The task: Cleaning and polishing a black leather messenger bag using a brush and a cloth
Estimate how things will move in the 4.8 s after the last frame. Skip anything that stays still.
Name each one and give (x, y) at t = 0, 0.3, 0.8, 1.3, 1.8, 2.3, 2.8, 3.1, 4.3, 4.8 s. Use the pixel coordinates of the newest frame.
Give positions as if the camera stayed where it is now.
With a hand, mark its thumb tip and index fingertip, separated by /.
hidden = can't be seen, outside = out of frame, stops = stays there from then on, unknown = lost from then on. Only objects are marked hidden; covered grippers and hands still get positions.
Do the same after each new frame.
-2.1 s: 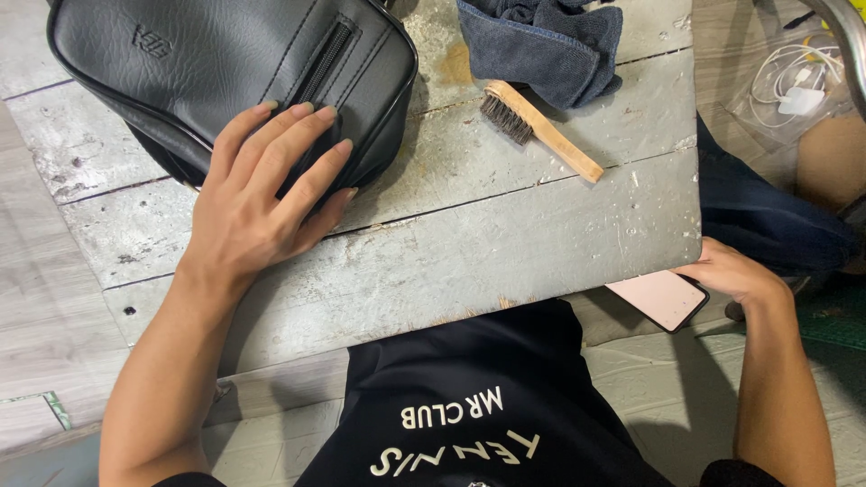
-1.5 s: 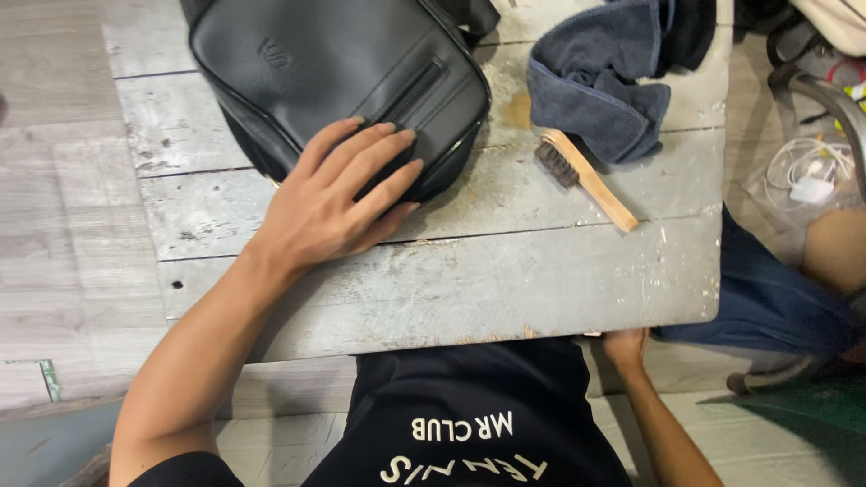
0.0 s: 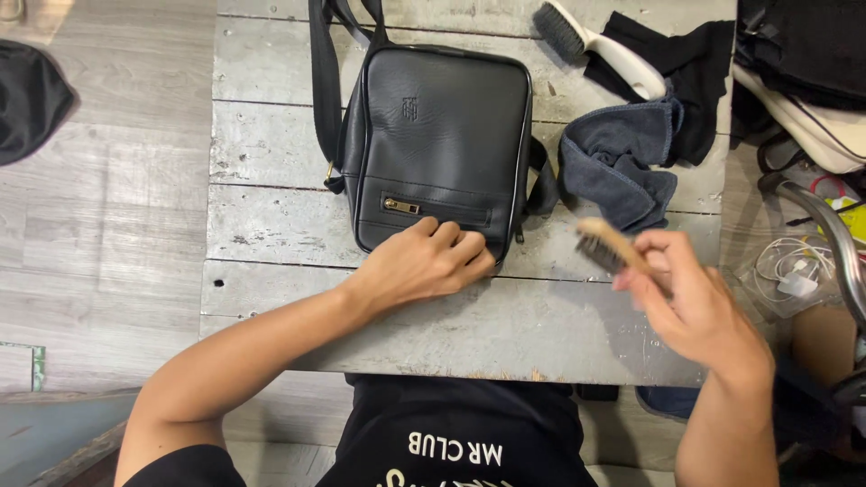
small wooden brush: (626, 253) (485, 214) (520, 129) (455, 127) (412, 163) (437, 115) (433, 203) (409, 227) (499, 197) (467, 184)
left hand: (462, 244)/(468, 254) (475, 264)/(471, 264) (467, 259)/(469, 272) (472, 273)/(472, 278) (470, 261)/(473, 275) (469, 260)/(474, 273) (382, 155)/(383, 148) (361, 133)/(406, 116) (391, 136)/(413, 114) (381, 135)/(368, 69)
right hand: (635, 280)/(638, 252) (516, 225)/(473, 202) (543, 149)/(510, 118) (479, 129)/(451, 117) (442, 170)/(392, 153) (446, 133)/(446, 112) (457, 211)/(417, 181) (421, 243)/(389, 214) (518, 213)/(491, 181) (481, 199)/(463, 170)

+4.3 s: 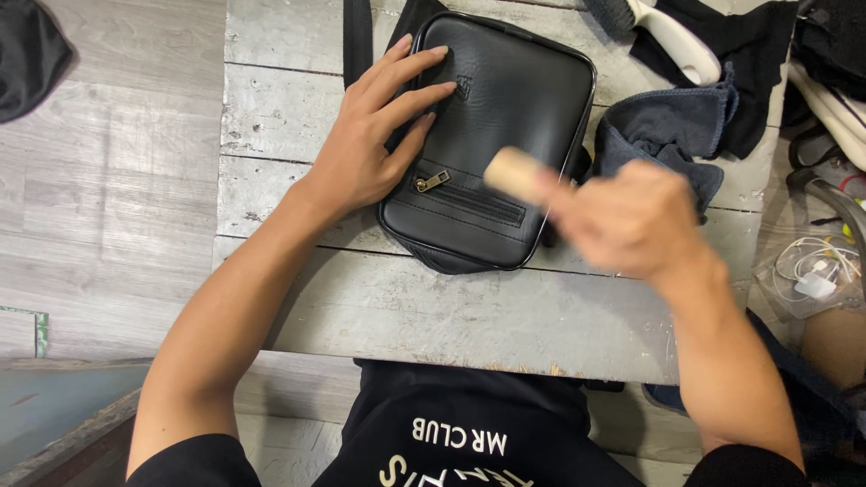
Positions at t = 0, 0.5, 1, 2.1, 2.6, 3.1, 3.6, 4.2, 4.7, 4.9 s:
small wooden brush: (534, 185) (497, 170) (486, 46) (582, 116) (479, 173) (444, 157) (453, 185) (483, 202) (445, 138) (434, 201)
left hand: (427, 113)/(454, 89) (417, 111)/(407, 36) (423, 119)/(399, 41) (415, 105)/(406, 44) (397, 98)/(409, 47) (390, 96)/(404, 47) (390, 98)/(404, 48) (388, 94)/(403, 46) (383, 84)/(404, 47) (385, 83)/(404, 49)
right hand: (558, 204)/(533, 168) (518, 187)/(504, 155) (499, 77)/(493, 25) (589, 143)/(583, 102) (516, 179)/(465, 145) (472, 164)/(434, 135) (484, 196)/(449, 168) (501, 214)/(479, 185) (472, 152)/(448, 123) (472, 198)/(427, 180)

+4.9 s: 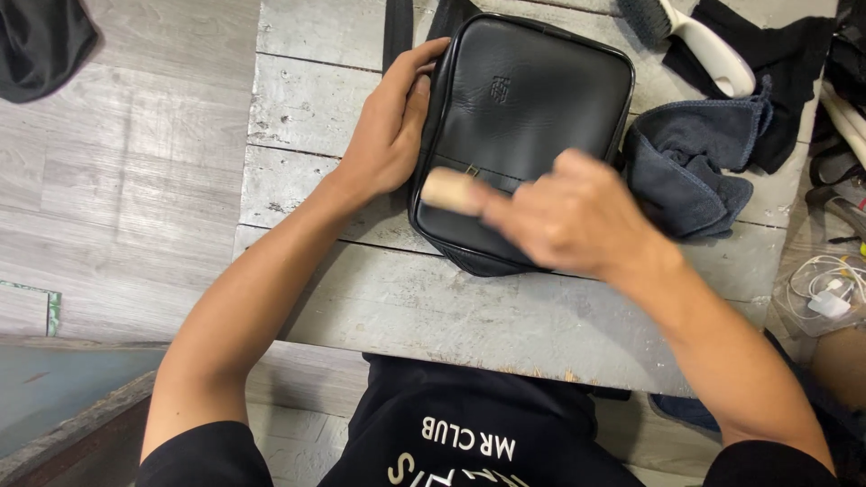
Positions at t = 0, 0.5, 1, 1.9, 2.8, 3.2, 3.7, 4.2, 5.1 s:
small wooden brush: (476, 200) (540, 241) (614, 202) (555, 256) (689, 278) (677, 268) stops
blue-gray cloth: (693, 165) (693, 165) (693, 165) (693, 165) (693, 165) (690, 153) (565, 102) (480, 76) (512, 219)
left hand: (423, 79)/(444, 45) (456, 94)/(450, 40) (454, 94)/(449, 44) (454, 94)/(449, 43) (548, 314)/(579, 224) (468, 112)/(469, 56) (442, 92)/(451, 47) (438, 99)/(453, 52) (438, 103)/(454, 51)
right hand: (504, 198)/(460, 178) (548, 255)/(523, 228) (591, 219)/(589, 188) (574, 268)/(550, 256) (667, 292)/(676, 279) (657, 199)/(721, 119) (571, 98)/(568, 46) (487, 63)/(488, 36) (535, 230)/(523, 208)

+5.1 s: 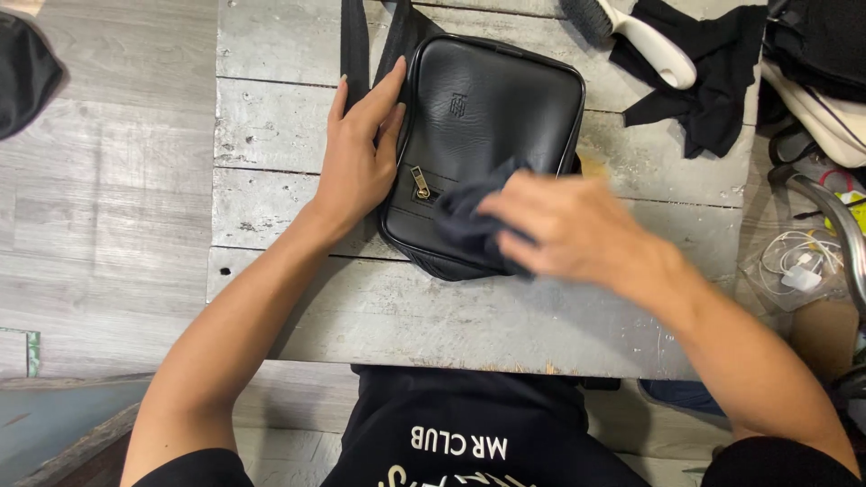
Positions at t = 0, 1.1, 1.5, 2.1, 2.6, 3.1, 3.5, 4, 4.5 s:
black leather messenger bag: (482, 152) (484, 149) (484, 152) (483, 143) (463, 136) (469, 118) (494, 110) stops
small wooden brush: (612, 252) (612, 252) (612, 252) (612, 252) (657, 249) (672, 223) (617, 135) (559, 207) (586, 152)
blue-gray cloth: (476, 219) (451, 189) (477, 156) (673, 174) stops
left hand: (397, 113)/(406, 63) (390, 118)/(402, 59) (396, 117)/(403, 62) (493, 240)/(530, 207) (438, 241)/(474, 221) (462, 235)/(466, 171) (457, 217)/(461, 162) (448, 219)/(457, 163) (443, 218)/(449, 160)
right hand: (499, 228)/(485, 208) (456, 221)/(453, 199) (485, 193)/(479, 170) (631, 226)/(691, 157) (605, 280)/(629, 242) (625, 247)/(635, 214) (568, 182)/(560, 157) (593, 157)/(579, 136) (566, 148)/(586, 112)

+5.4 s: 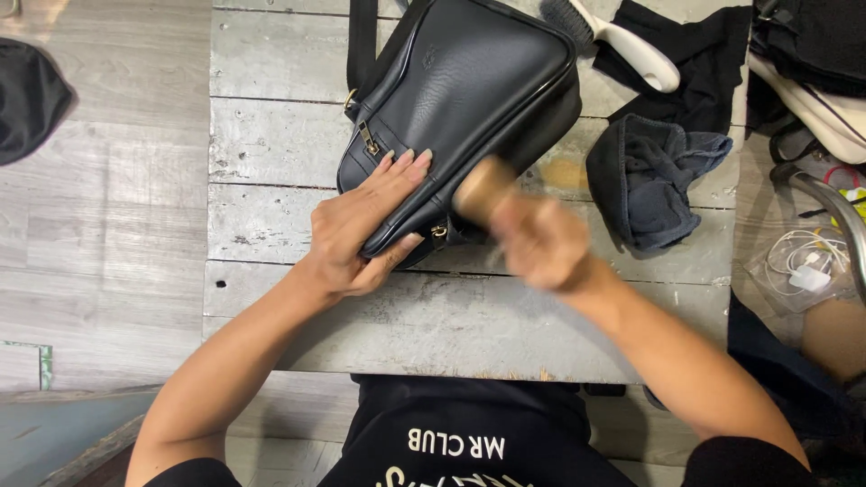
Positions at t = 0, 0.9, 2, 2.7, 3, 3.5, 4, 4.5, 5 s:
black leather messenger bag: (460, 119) (458, 128) (457, 133) (453, 135) (457, 133) (457, 130) (438, 141) (440, 132) (447, 132)
small wooden brush: (495, 199) (563, 122) (469, 233) (475, 218) (500, 187) (600, 90) (577, 124) (566, 133) (564, 130)
left hand: (425, 234)/(426, 174) (414, 232)/(413, 172) (398, 229)/(403, 168) (399, 232)/(403, 171) (402, 237)/(403, 174) (392, 235)/(400, 172) (432, 268)/(447, 200) (492, 171)/(506, 128) (448, 202)/(465, 150)
right hand: (584, 145)/(592, 107) (564, 169)/(576, 136) (480, 224)/(480, 246) (486, 236)/(488, 225) (505, 219)/(493, 214) (590, 125)/(616, 98) (570, 153)/(600, 105) (571, 164)/(597, 120) (571, 165)/(585, 131)

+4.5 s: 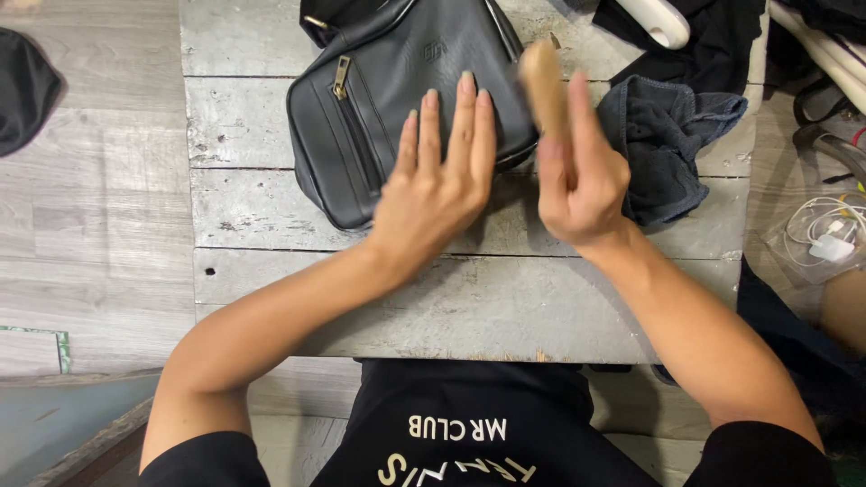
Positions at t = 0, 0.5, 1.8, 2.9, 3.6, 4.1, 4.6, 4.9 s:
black leather messenger bag: (413, 106) (411, 105) (411, 112) (405, 114) (401, 112) (405, 112) (396, 122) (394, 122)
small wooden brush: (548, 101) (549, 98) (514, 161) (503, 188) (542, 86) (495, 196) (540, 91) (528, 109)
left hand: (472, 146)/(485, 98) (416, 183)/(432, 125) (390, 182)/(419, 137) (396, 199)/(417, 141) (398, 203)/(419, 140) (394, 199)/(413, 139) (400, 214)/(427, 151) (395, 213)/(426, 153)
right hand: (556, 136)/(581, 84) (559, 137)/(571, 98) (530, 191)/(531, 203) (511, 215)/(523, 185) (549, 131)/(575, 84) (509, 224)/(512, 193) (548, 139)/(563, 81) (536, 138)/(549, 87)

